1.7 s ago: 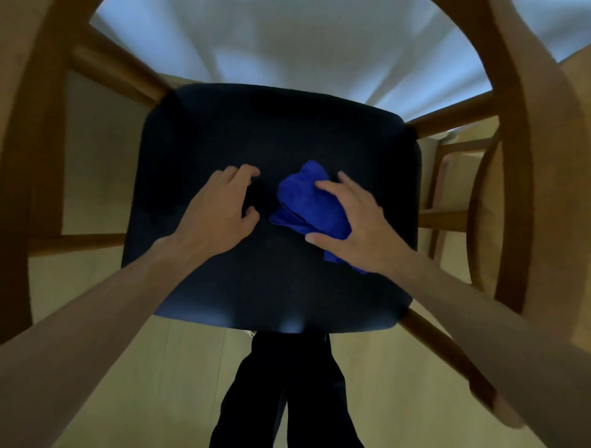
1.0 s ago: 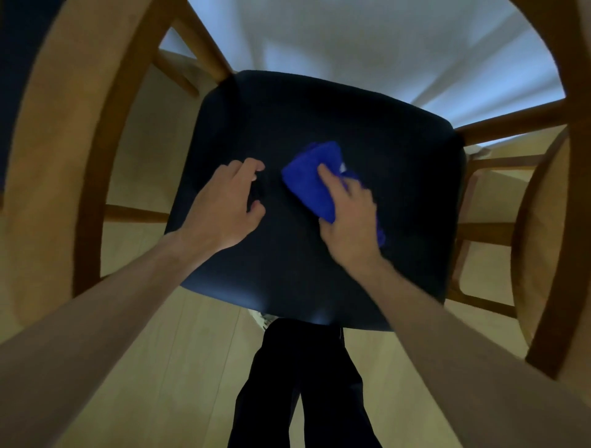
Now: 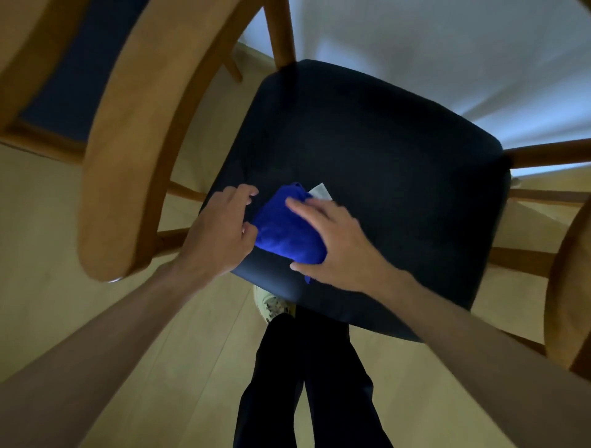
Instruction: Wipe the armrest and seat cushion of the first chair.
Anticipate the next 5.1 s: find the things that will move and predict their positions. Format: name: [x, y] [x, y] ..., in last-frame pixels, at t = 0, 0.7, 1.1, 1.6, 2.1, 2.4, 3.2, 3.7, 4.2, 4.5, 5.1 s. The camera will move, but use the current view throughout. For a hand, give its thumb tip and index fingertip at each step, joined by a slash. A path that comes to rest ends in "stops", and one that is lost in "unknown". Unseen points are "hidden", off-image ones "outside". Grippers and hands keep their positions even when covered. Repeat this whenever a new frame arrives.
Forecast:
blue cleaning cloth: [291, 227] [292, 124] [262, 237] [262, 240] [252, 249] [220, 159] [219, 191] [228, 165] [243, 271] [216, 241] [216, 252]
left hand: [249, 220]/[255, 187] [225, 223]/[225, 188] [220, 222]/[222, 185] [213, 258]/[210, 222] [218, 286]/[209, 255] [209, 275]/[201, 250] [188, 273]/[192, 242] [189, 277]/[191, 247] [191, 301]/[182, 257] [209, 295]/[186, 262] [180, 312]/[171, 270]
right hand: [295, 262]/[294, 197] [298, 144]/[303, 97] [281, 254]/[254, 222] [280, 270]/[250, 241] [280, 267]/[231, 226] [223, 176]/[203, 130] [238, 205]/[207, 185] [236, 169]/[207, 139] [267, 265]/[226, 268] [209, 256]/[198, 256] [209, 271]/[199, 261]

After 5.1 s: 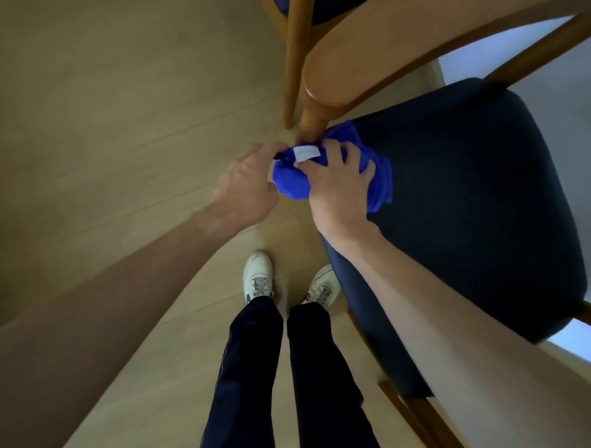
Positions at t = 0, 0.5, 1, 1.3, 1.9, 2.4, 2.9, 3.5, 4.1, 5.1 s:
blue cleaning cloth: [328, 168] [318, 167] [344, 267] [324, 166] [397, 291] [428, 316] [438, 185] [503, 177] [439, 252] [583, 303]
left hand: [265, 185]/[286, 148] [260, 201]/[276, 164] [277, 214]/[300, 189] [258, 218]/[273, 183] [360, 252]/[384, 224] [365, 228]/[382, 192] [363, 240]/[380, 206] [376, 214]/[389, 181] [378, 194]/[393, 162] [538, 218]/[571, 205]
right hand: [309, 177]/[304, 162] [327, 185]/[309, 160] [360, 280]/[330, 259] [315, 172]/[298, 161] [422, 308]/[396, 278] [439, 345]/[413, 313] [438, 219]/[432, 179] [503, 188]/[517, 164] [449, 276]/[451, 232] [585, 292]/outside

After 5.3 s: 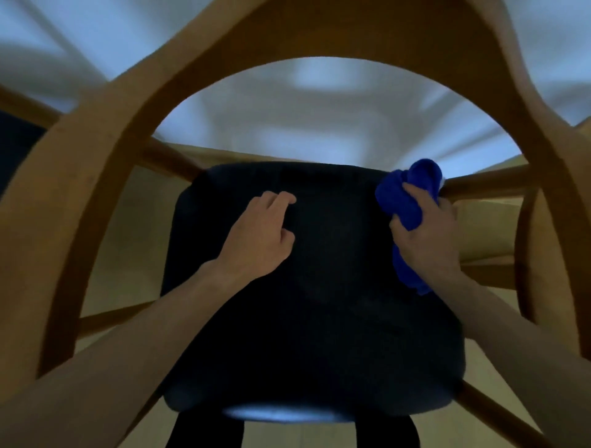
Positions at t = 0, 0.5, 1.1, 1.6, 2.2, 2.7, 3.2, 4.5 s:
blue cleaning cloth: [408, 208] [319, 174] [370, 160] [178, 211] [439, 202] [394, 254] [404, 273] [156, 336]
left hand: [289, 226]/[295, 193] [204, 238]/[193, 204] [174, 244]/[161, 210] [156, 261]/[159, 241] [260, 266]/[255, 235] [281, 260]/[284, 230] [214, 352]/[203, 325] [149, 439]/[150, 424]
right hand: [397, 215]/[412, 184] [304, 183]/[321, 148] [354, 163]/[374, 131] [188, 234]/[161, 202] [430, 199]/[449, 176] [382, 272]/[391, 232] [383, 275]/[412, 247] [183, 348]/[144, 345]

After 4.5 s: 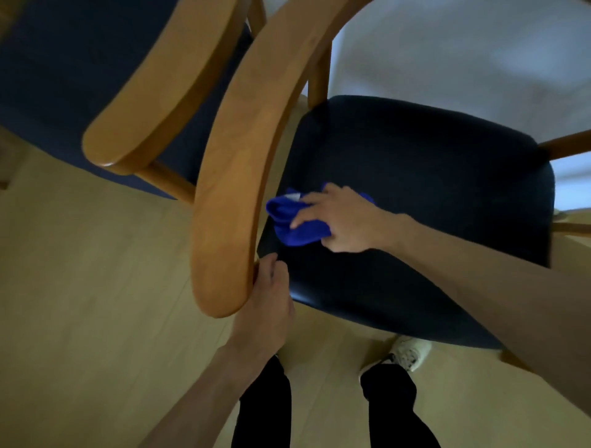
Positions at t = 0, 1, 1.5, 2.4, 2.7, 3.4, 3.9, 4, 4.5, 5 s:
blue cleaning cloth: [303, 220] [323, 128] [294, 245] [510, 306] [548, 256] [476, 318] [459, 321] [487, 325] [387, 325] [567, 296]
left hand: [284, 290]/[288, 280] [282, 291]/[286, 274] [287, 302]/[291, 296] [394, 306]/[401, 303] [464, 287]/[467, 279] [452, 277]/[458, 268] [422, 288]/[430, 278] [418, 288]/[424, 278] [407, 266]/[420, 258] [460, 290]/[473, 281]
right hand: [320, 237]/[291, 224] [319, 125]/[301, 106] [319, 258]/[287, 253] [533, 336]/[503, 306] [525, 288]/[535, 253] [462, 342]/[477, 303] [433, 352]/[458, 313] [464, 349]/[495, 314] [372, 355]/[392, 314] [536, 295]/[570, 269]

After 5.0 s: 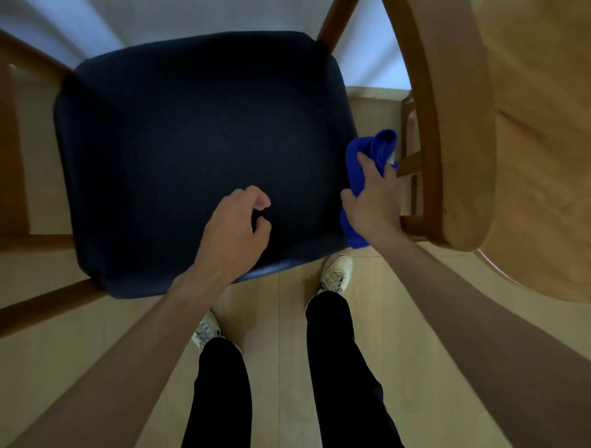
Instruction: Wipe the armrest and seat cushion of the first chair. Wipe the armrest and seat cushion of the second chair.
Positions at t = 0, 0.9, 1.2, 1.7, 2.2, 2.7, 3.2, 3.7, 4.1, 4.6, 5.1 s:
blue cleaning cloth: [368, 176] [313, 82] [331, 140] [222, 226] outside outside outside outside outside outside outside
left hand: [261, 218]/[269, 203] [236, 185]/[242, 172] [233, 191]/[238, 178] [170, 222]/[171, 210] outside outside unknown
right hand: [344, 187]/[363, 150] [293, 68]/[339, 40] [307, 150]/[324, 110] [209, 252]/[210, 196] outside outside unknown

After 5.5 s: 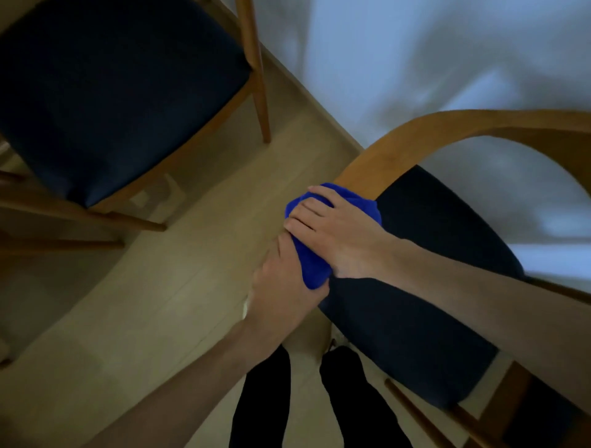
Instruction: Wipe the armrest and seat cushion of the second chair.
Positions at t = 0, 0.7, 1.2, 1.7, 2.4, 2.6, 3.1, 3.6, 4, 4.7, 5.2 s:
blue cleaning cloth: [323, 231] [337, 213] [441, 134] [449, 131] [465, 130] [437, 136] [467, 126] [517, 126] [510, 129] [414, 167] [441, 168]
left hand: [328, 272]/[294, 231] [350, 260]/[306, 215] [429, 169]/[413, 100] [418, 164]/[401, 110] [418, 159]/[397, 125] [420, 160]/[394, 129] [417, 159]/[396, 125] [420, 156]/[397, 123] [420, 158]/[396, 117] [315, 192]/[293, 146] [394, 181]/[403, 137]
right hand: [316, 263]/[291, 226] [324, 237]/[298, 204] [458, 158]/[477, 103] [441, 160]/[463, 105] [454, 138]/[464, 99] [417, 159]/[419, 111] [424, 151]/[429, 106] [485, 169]/[507, 105] [491, 123]/[499, 102] [403, 162]/[407, 138] [448, 174]/[454, 136]

